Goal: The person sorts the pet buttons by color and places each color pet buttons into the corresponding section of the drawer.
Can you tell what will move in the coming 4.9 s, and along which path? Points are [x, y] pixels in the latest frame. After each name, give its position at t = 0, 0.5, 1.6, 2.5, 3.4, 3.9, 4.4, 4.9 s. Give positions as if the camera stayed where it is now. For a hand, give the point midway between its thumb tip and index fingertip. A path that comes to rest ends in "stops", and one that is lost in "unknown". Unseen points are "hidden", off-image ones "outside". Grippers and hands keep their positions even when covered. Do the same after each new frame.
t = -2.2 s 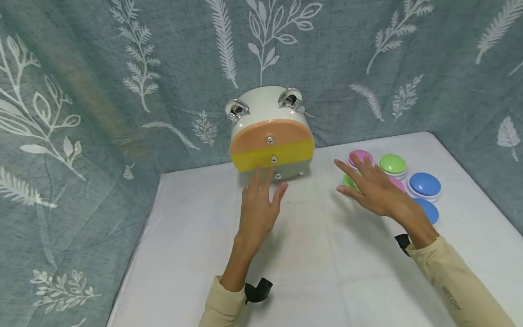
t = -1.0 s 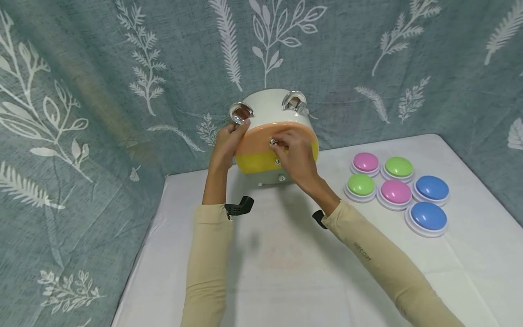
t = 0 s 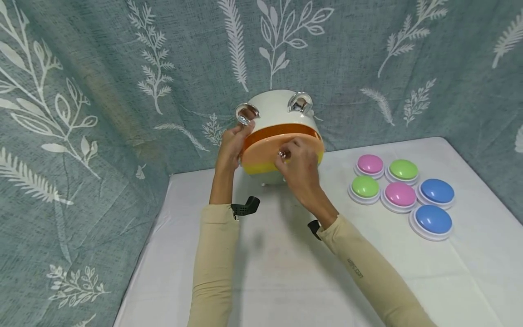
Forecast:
orange drawer: [281, 144] [282, 154] [278, 160] stops
pink pet button: [369, 165] [369, 165] hidden hidden [363, 146] [341, 118] [281, 126] [264, 137]
right hand: [269, 155] [270, 166] [334, 136] [347, 166] [346, 146] [321, 117] [264, 123] [249, 141]

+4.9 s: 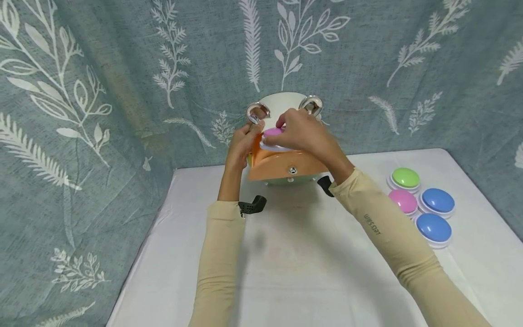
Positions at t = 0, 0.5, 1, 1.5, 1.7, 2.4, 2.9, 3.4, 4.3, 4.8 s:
pink pet button: [275, 137] [262, 149] [265, 153] [271, 151] stops
pink pet button: [403, 203] [403, 203] [403, 203] [403, 203] [403, 203] [397, 199] [397, 197] [397, 177] [317, 133] [305, 142]
right hand: [261, 140] [251, 154] [257, 149] [334, 141] [367, 168] [377, 198] [378, 195] [373, 174] [301, 131] [291, 143]

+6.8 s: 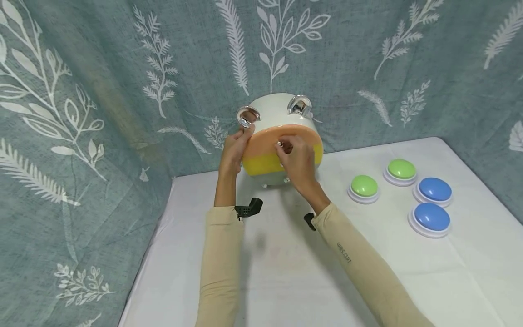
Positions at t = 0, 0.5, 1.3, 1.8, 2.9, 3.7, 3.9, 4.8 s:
yellow drawer: [270, 163] [270, 163] [270, 163] [279, 161] [286, 175] [287, 178] [282, 181] [282, 181]
right hand: [266, 144] [267, 143] [272, 151] [271, 163] [271, 185] [272, 189] [291, 177] [343, 185]

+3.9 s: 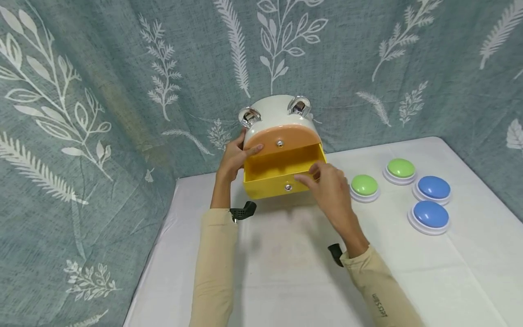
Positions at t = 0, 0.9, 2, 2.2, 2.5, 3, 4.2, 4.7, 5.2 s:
green pet button: [364, 187] [358, 185] [300, 152] [275, 156] [264, 162] [258, 172] [264, 173] stops
right hand: [291, 176] [343, 184] [286, 153] [262, 157] [249, 159] [245, 166] [321, 148] [377, 158] [376, 169]

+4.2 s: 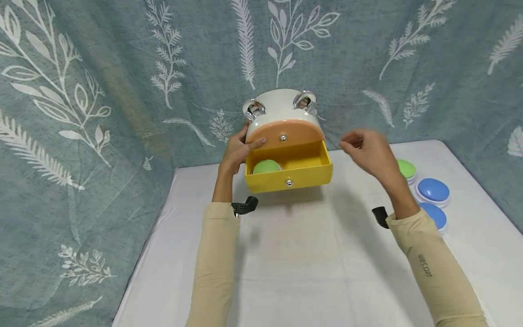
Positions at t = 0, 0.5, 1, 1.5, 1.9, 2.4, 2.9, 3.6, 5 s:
yellow drawer: [288, 173] [288, 173] [288, 173] [288, 173] [288, 173] [288, 173] [288, 173] [288, 173] [284, 157]
green pet button: [405, 170] [405, 170] [395, 171] [385, 160] [364, 140] [317, 138] [300, 151] [299, 163] hidden
right hand: [327, 145] [380, 158] [378, 169] [369, 161] [346, 142] [302, 140] [288, 157] [292, 166] [271, 163]

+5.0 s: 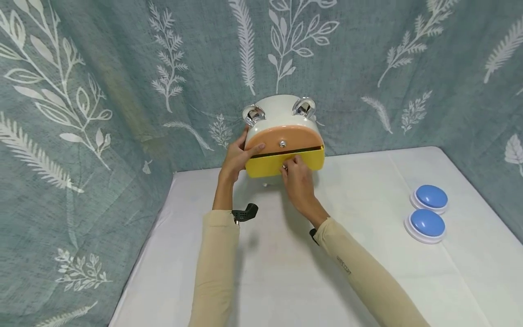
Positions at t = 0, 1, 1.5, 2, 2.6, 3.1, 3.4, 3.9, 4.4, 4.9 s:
gray-green drawer: [273, 182] [273, 182] [273, 182] [277, 178] [277, 177] [278, 178] [277, 179] [288, 183] [289, 187] [290, 188]
right hand: [270, 167] [271, 164] [275, 176] [275, 178] [275, 180] [275, 177] [274, 181] [278, 196] [280, 202] [287, 197]

